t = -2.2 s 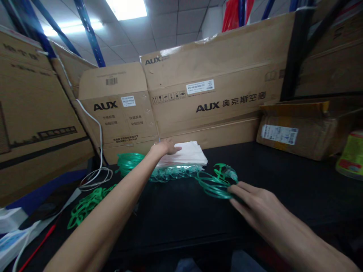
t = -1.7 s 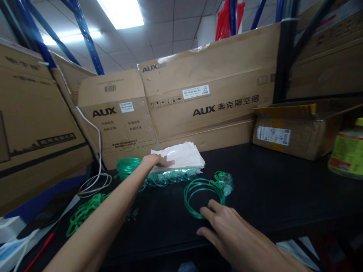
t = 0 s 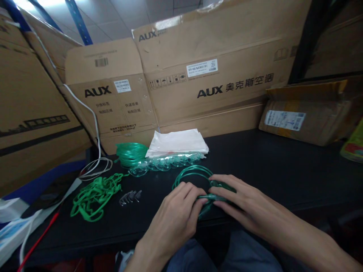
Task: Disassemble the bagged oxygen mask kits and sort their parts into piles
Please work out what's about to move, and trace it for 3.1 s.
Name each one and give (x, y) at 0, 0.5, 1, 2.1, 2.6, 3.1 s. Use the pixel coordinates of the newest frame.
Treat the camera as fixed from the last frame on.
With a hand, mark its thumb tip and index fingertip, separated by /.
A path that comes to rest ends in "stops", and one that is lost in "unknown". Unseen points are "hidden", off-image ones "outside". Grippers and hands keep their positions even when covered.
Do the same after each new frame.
clear green oxygen mask: (218, 191) (213, 196) (208, 198) (235, 176) (229, 177) (230, 177)
green elastic strap: (221, 185) hidden hidden (233, 206) (232, 178) (236, 172)
left hand: (204, 201)/(207, 200) (200, 205)/(204, 201) (187, 202)/(196, 206) (191, 198)/(196, 192) (201, 201)/(211, 194) (198, 192)/(203, 198)
right hand: (217, 202)/(208, 196) (213, 208)/(199, 195) (206, 207)/(197, 203) (228, 179)/(219, 169) (224, 191)/(213, 182) (196, 217)/(194, 220)

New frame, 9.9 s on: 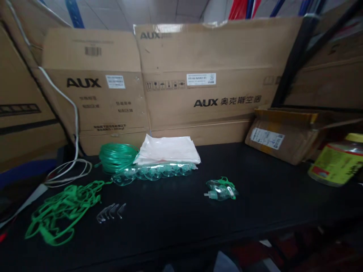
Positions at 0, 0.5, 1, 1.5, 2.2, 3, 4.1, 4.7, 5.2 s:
clear green oxygen mask: (221, 190) (214, 182) (193, 192) (196, 188) (198, 194) (191, 193) (199, 195) (202, 197) (201, 198)
green elastic strap: (226, 185) (216, 177) (181, 214) (180, 205) (183, 201) (181, 186) (189, 205) (194, 211) (188, 207)

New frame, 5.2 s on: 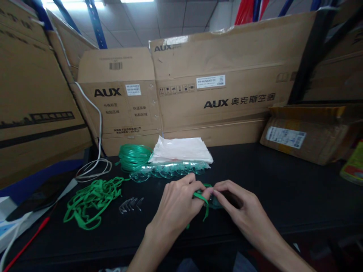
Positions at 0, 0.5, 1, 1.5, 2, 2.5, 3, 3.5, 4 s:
clear green oxygen mask: (214, 199) (214, 192) (212, 201) (213, 187) (209, 199) (208, 200) (214, 197) (214, 197) (212, 195)
green elastic strap: (202, 203) (207, 224) (201, 209) (217, 227) (88, 182) (94, 200) hidden hidden hidden
left hand: (208, 189)/(205, 194) (214, 201)/(209, 211) (216, 192)/(208, 195) (225, 215)/(224, 212) (102, 155)/(103, 161) (111, 173)/(114, 162) (204, 194)/(204, 196) (205, 190)/(201, 178) (207, 201)/(207, 188)
right hand: (213, 192)/(213, 198) (218, 185)/(223, 195) (215, 193)/(215, 199) (217, 192)/(224, 197) (213, 195)/(216, 200) (212, 194)/(215, 200) (221, 182)/(214, 182) (211, 195)/(205, 186) (210, 200)/(207, 188)

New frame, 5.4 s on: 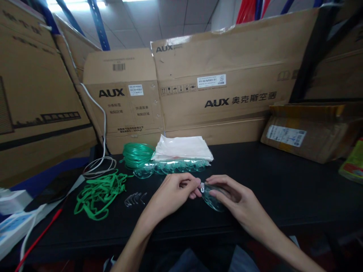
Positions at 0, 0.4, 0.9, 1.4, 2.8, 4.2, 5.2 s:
clear green oxygen mask: (213, 196) (208, 191) (202, 184) (203, 185) (209, 185) (208, 186) (199, 184)
left hand: (202, 180)/(202, 191) (199, 178)/(197, 193) (195, 178)/(195, 180) (197, 181)/(196, 182) (203, 179)/(204, 181) (201, 179)/(200, 176) (194, 186)/(196, 173)
right hand: (210, 191)/(207, 186) (208, 196)/(204, 185) (197, 181)/(192, 178) (199, 181)/(194, 180) (206, 178)/(201, 172) (201, 178)/(197, 176) (195, 190)/(195, 177)

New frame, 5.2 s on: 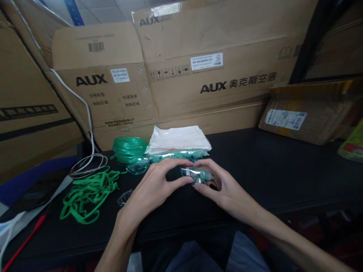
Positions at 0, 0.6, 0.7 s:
right hand: (193, 184)/(193, 170) (195, 176)/(194, 168) (194, 177)/(193, 170)

